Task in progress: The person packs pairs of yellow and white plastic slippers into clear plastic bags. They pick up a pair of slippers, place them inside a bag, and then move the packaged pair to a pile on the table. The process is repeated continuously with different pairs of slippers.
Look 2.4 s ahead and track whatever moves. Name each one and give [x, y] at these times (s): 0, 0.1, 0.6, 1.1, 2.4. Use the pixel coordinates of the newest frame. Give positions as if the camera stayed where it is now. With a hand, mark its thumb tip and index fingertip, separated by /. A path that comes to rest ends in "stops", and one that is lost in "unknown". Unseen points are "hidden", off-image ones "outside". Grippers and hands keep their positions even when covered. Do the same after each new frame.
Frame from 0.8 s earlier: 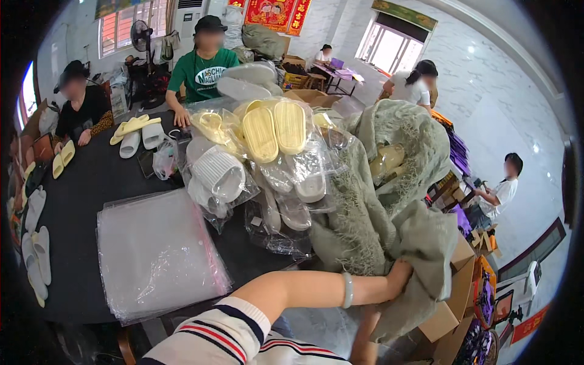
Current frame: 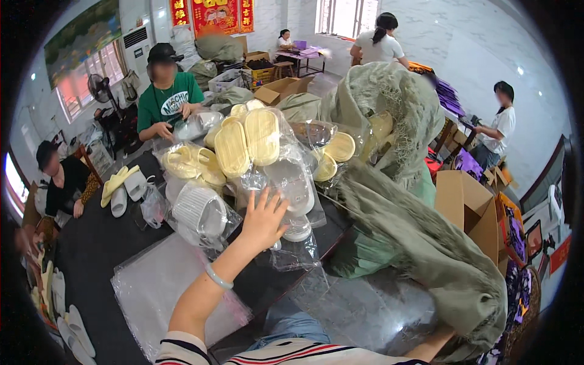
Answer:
empty gray-green woven sack: [436, 255] [437, 255] [390, 294] [417, 352] [373, 331]
bagged pair of white ribbed slippers: [200, 214] [200, 214] [200, 214] [214, 199] [200, 220]
left hand: [288, 228]/[288, 202] [291, 236]/[293, 210] [178, 219]/[154, 208] [190, 202]/[192, 200] [345, 268]/[347, 261]
right hand: [438, 305]/[439, 304] [439, 313]/[440, 312] [397, 307]/[398, 306] [392, 353]/[393, 352] [376, 360]/[374, 358]

